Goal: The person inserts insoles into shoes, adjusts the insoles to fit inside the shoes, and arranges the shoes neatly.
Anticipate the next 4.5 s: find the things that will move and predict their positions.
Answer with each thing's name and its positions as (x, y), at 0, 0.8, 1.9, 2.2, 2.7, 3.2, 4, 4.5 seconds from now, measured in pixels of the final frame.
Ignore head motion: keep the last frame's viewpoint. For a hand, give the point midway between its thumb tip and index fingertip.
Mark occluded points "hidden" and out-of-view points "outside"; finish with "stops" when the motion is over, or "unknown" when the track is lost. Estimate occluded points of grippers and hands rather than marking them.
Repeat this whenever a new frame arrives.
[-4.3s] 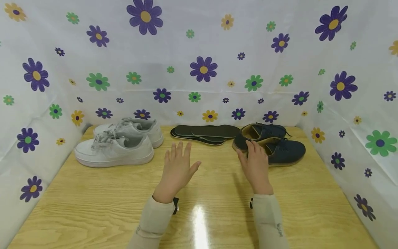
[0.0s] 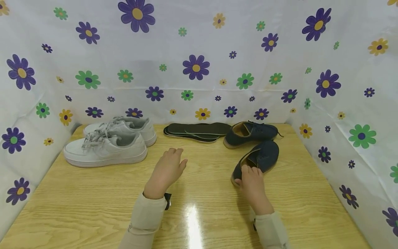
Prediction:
navy lace-up shoe: (257, 160) (255, 169) (265, 170) (266, 169) (277, 173) (290, 183) (303, 197) (288, 193)
left hand: (180, 153) (180, 154) (209, 147) (225, 136) (227, 136) stops
right hand: (231, 175) (230, 186) (242, 189) (242, 188) (251, 190) (264, 199) (276, 218) (265, 217)

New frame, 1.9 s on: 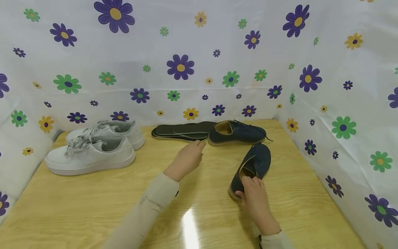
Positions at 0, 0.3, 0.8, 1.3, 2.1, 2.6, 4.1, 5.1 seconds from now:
navy lace-up shoe: (252, 167) (253, 167) (263, 171) (277, 180) (289, 194) (275, 190) (249, 171) (247, 171)
left hand: (198, 147) (213, 135) (216, 135) (217, 133) (217, 133) (219, 134) (244, 134) (222, 156)
right hand: (231, 187) (232, 186) (240, 188) (253, 196) (265, 214) (254, 214) (233, 192) (235, 195)

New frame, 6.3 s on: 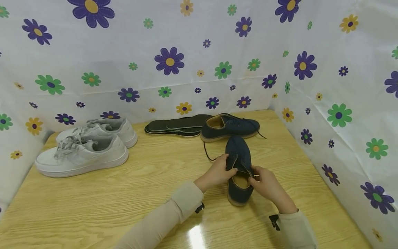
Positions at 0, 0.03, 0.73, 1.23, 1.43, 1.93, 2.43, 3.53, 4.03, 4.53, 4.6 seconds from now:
navy lace-up shoe: (239, 167) (240, 167) (243, 168) (240, 175) (240, 175) (240, 175) (240, 175) (236, 174) (233, 176) (230, 175) (230, 175)
navy lace-up shoe: (230, 127) (230, 127) (231, 126) (231, 122) (231, 122) (230, 122) (226, 118) (228, 121) stops
left hand: (224, 158) (225, 158) (205, 125) (207, 125) (207, 125) (208, 127) (208, 126) (206, 152) (225, 143) (196, 136) (187, 133)
right hand: (240, 169) (241, 169) (247, 169) (247, 174) (242, 165) (234, 138) (233, 139) (235, 168) (232, 169) stops

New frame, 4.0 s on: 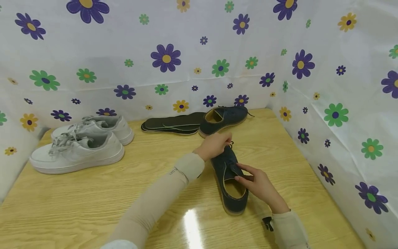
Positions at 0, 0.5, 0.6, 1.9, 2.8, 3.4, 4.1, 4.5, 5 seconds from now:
navy lace-up shoe: (229, 174) (226, 174) (225, 173) (226, 173) (224, 171) (225, 169) (232, 165) (230, 172) (230, 172)
black insole: (176, 121) (176, 121) (176, 121) (183, 120) (175, 120) (193, 128) (199, 133) (201, 134) (208, 122)
left hand: (221, 142) (192, 134) (184, 131) (165, 125) (163, 138) (187, 145) (192, 148) (194, 149) (202, 157)
right hand: (228, 168) (225, 168) (225, 168) (226, 168) (223, 163) (225, 159) (233, 154) (233, 149) (207, 137)

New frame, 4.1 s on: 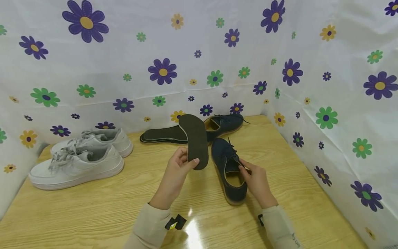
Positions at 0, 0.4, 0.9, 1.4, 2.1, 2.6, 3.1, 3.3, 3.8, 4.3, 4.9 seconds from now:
black insole: (196, 140) (198, 141) (204, 129) (192, 155) (197, 149) (243, 167) (262, 188) (267, 196) (254, 193) (242, 187) (236, 184)
left hand: (191, 155) (192, 156) (200, 164) (168, 143) (183, 149) (204, 151) (224, 163) stops
right hand: (230, 160) (230, 154) (204, 143) (199, 163) (198, 153) (231, 154) (248, 170) (250, 176) (241, 180) (232, 173) (225, 170)

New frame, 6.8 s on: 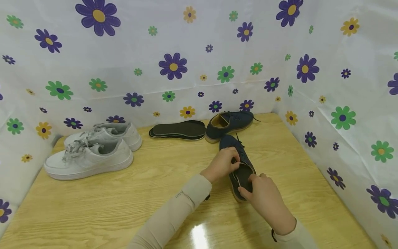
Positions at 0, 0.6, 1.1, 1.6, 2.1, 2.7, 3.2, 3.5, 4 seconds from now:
left hand: (231, 160) (230, 160) (231, 161) (231, 161) (233, 161) (209, 130) (215, 137) (213, 140) (209, 145)
right hand: (234, 182) (230, 175) (232, 178) (230, 178) (228, 185) stops

